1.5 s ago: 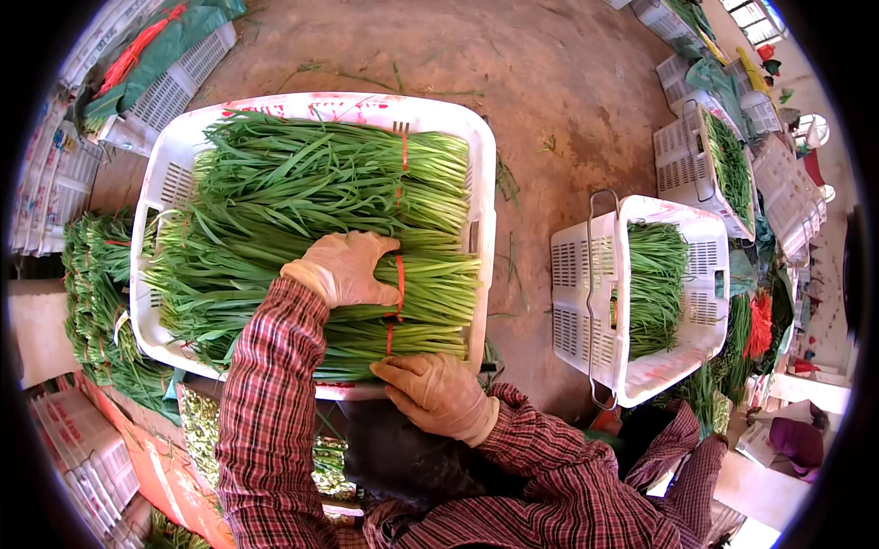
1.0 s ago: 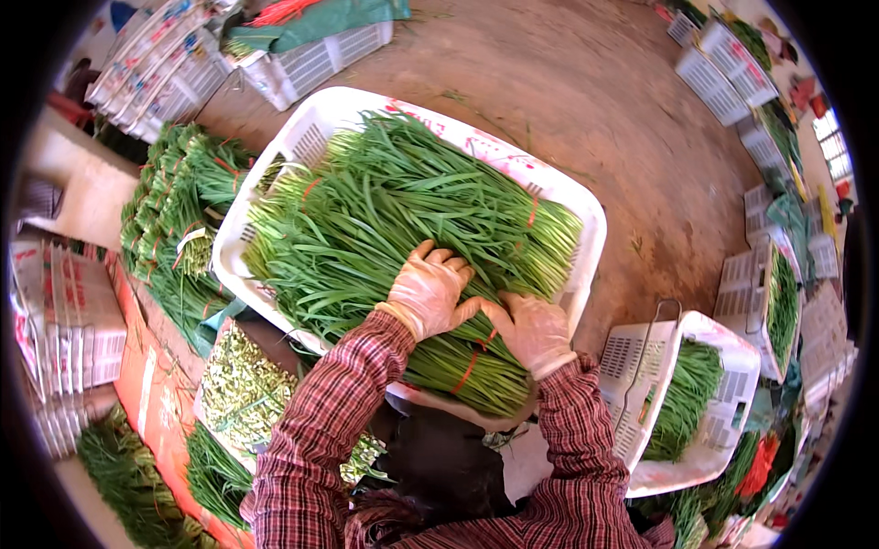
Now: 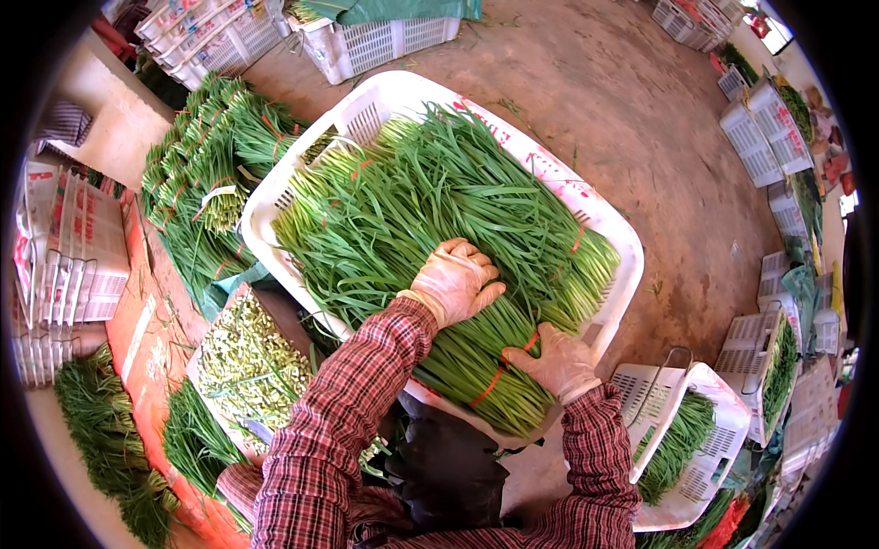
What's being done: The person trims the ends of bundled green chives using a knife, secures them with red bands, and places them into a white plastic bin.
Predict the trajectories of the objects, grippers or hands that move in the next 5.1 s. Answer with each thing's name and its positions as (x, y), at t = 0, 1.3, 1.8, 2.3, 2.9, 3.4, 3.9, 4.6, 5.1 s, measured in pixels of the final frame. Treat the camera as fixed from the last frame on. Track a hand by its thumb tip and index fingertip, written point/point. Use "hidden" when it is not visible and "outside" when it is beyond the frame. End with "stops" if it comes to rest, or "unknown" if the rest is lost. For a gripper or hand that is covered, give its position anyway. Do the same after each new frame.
red-banded chive bundle: hidden hidden (222, 423) (222, 423) (228, 447) (225, 444) (198, 486) (179, 501) (179, 501)
red-banded chive bundle: (494, 313) (494, 328) (480, 300) hidden hidden hidden hidden hidden hidden
left hand: (497, 290)/(491, 273) (492, 280)/(492, 271) (466, 310)/(467, 268) (266, 535)/(266, 531) (267, 460)/(267, 463) (287, 448)/(271, 453) (236, 479)/(243, 470) (249, 474)/(261, 462) (225, 511)/(219, 500)
right hand: (507, 353)/(543, 342) (475, 351)/(522, 312) (502, 330)/(532, 295) (514, 283)/(537, 248) (365, 439)/(364, 408) unknown

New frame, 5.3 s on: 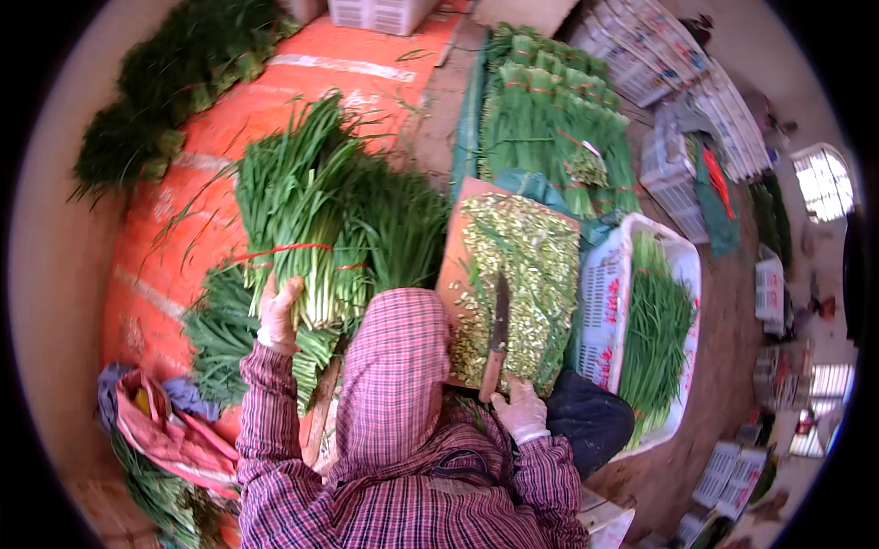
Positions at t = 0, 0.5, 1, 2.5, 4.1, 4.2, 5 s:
red-banded chive bundle: (294, 220) (437, 140) (528, 302) (490, 344) (475, 262) (465, 250) (410, 271)
wooden-handled knife: (497, 339) (497, 339) (497, 339) (497, 339) (497, 339) (497, 339) (542, 340)
left hand: (293, 282)/(291, 264) (405, 253)/(416, 232) (516, 383)/(510, 339) (505, 402)/(573, 370) (607, 342)/(610, 210) (615, 330)/(620, 189) (475, 329)/(499, 263)
right hand: (494, 397)/(511, 375) (494, 367)/(497, 357) (534, 363)/(515, 341) (568, 396)/(521, 383) (584, 340)/(574, 327) (553, 347)/(553, 333) (526, 374)/(530, 363)

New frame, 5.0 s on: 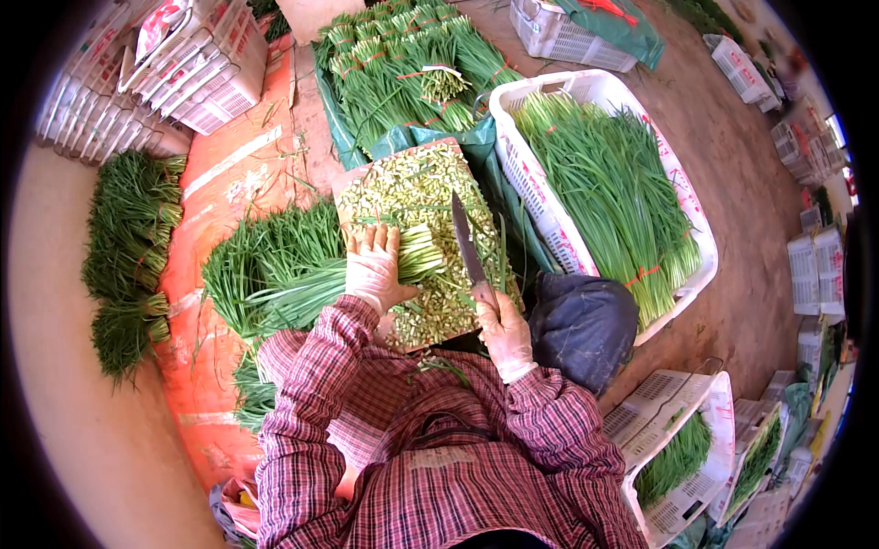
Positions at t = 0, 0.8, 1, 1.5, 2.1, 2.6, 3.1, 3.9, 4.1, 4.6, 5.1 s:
red-banded chive bundle: (350, 277) (354, 284) (353, 285) (354, 287) (349, 275) (339, 276) (402, 297) (438, 307) (439, 312) (473, 295) (483, 226)
wooden-handled knife: (472, 264) (457, 289) (454, 290) (445, 283) hidden hidden hidden hidden hidden hidden hidden
single chive stalk: hidden hidden hidden hidden hidden hidden hidden (367, 213) (363, 265) (219, 299) hidden
left hand: (412, 291)/(391, 226) (433, 287)/(407, 239) (433, 286)/(409, 246) (426, 286)/(413, 257) (399, 288)/(378, 238) (333, 280)/(330, 190) (358, 255)/(396, 173) (363, 233)/(352, 219) (315, 236)/(327, 227) (69, 304)/(67, 291) (456, 378)/(484, 300)
right hand: (476, 304)/(480, 290) (461, 335)/(476, 310) (461, 333)/(474, 315) (444, 303)/(456, 297) (440, 291)/(455, 285) (394, 285)/(404, 212) (398, 279)/(415, 163) (454, 255)/(479, 180) (455, 262)/(482, 186) (523, 241)/(556, 177) (599, 199)/(624, 146)

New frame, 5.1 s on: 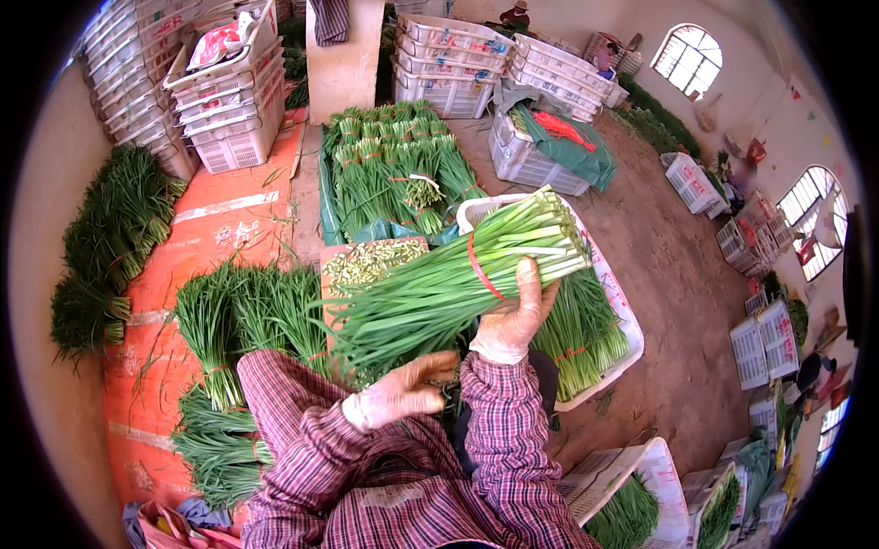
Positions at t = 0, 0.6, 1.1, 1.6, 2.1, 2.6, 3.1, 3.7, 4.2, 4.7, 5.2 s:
red-banded chive bundle: (453, 281) (358, 265) (379, 282) (395, 301) (398, 296) (392, 316) (398, 314) (398, 310) (398, 314) (398, 307) (378, 296)
left hand: (423, 380)/(444, 346) (345, 274)/(361, 260) (399, 333)/(396, 307) (381, 335)/(394, 321) (395, 331)/(400, 315) (387, 306)/(389, 295) (398, 310)/(406, 306) (399, 369)/(403, 357) (400, 371)/(409, 361) (411, 365)/(408, 351) (415, 355)/(400, 337)
right hand: (525, 266)/(547, 240) (443, 372)/(450, 332) (415, 357)/(424, 324) (430, 347)/(437, 327) (419, 349)/(438, 320) (419, 341)/(424, 327) (410, 385)/(425, 341) (406, 372)/(415, 340) (410, 385)/(423, 336) (426, 380)/(442, 337) (434, 374)/(445, 372)

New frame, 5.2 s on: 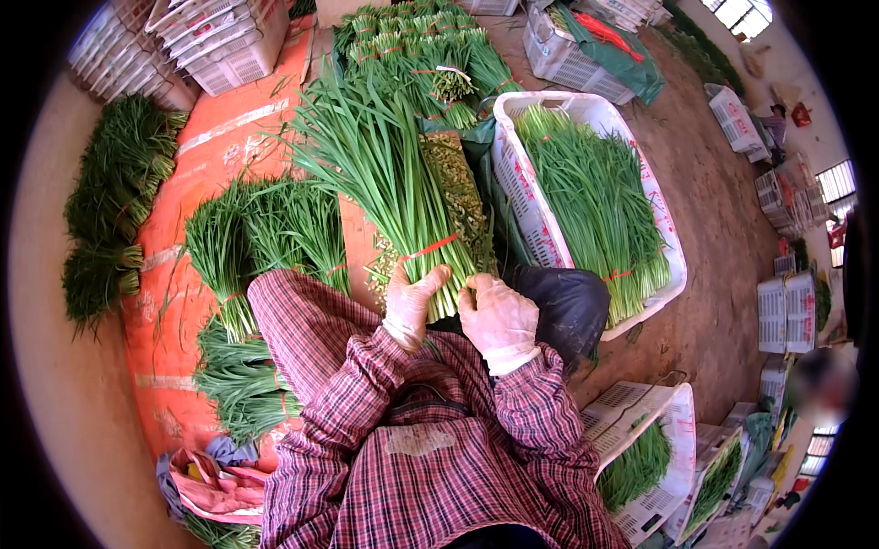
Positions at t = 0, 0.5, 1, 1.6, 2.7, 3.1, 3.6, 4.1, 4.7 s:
red-banded chive bundle: (398, 199) (398, 203) (402, 209) (443, 173) (446, 216) (450, 219) (450, 219) (449, 218) (462, 204)
single chive stalk: hidden hidden hidden hidden hidden (410, 283) (411, 323) (427, 381) hidden
left hand: (444, 269)/(426, 247) (442, 267)/(427, 246) (437, 266)/(429, 248) (404, 267)/(384, 222) (412, 314)/(383, 273) (409, 310)/(381, 269) (411, 315)/(382, 272) (417, 311)/(384, 270) (439, 302)/(399, 259)
right hand: (466, 291)/(479, 288) (463, 280)/(475, 278) (481, 267)/(478, 262) (446, 288)/(451, 263) (410, 276)/(407, 263) (407, 295)/(411, 294) (416, 365)/(418, 358) (509, 424)/(502, 422) (436, 244)/(446, 230)

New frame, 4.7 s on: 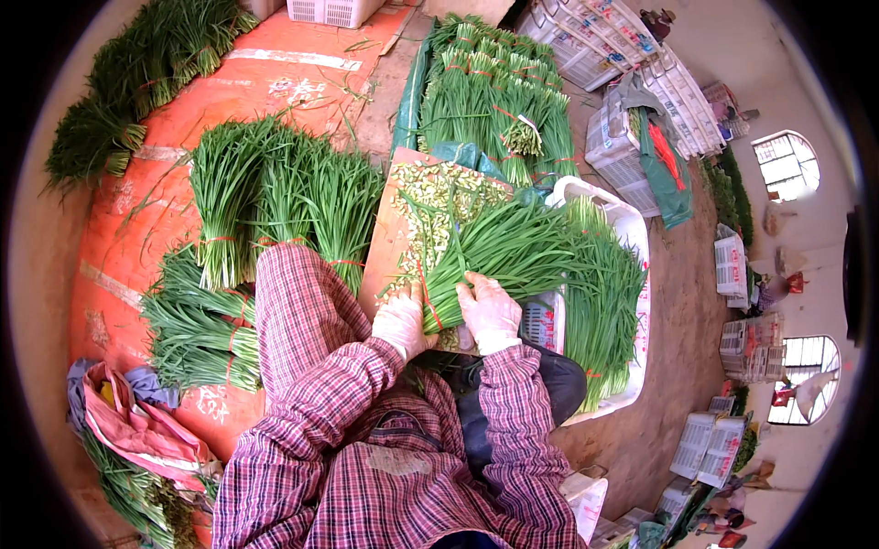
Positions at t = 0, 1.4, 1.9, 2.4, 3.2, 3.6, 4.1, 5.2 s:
red-banded chive bundle: (494, 261) (494, 264) (487, 271) (489, 271) (480, 283) (477, 281) (470, 280) (475, 286)
left hand: (432, 338)/(411, 282) (430, 340)/(416, 283) (404, 325)/(410, 266) (404, 317)/(408, 260) (415, 306)/(411, 282) (397, 285)/(379, 278) (416, 331)/(406, 291) (426, 327)/(449, 344)
right hand: (458, 287)/(470, 277) (440, 312)/(449, 294) (455, 294)/(439, 292) (424, 301)/(414, 291) (409, 314)/(406, 309) (375, 301)/(371, 290) (483, 277)/(485, 260) (466, 351)/(451, 334)

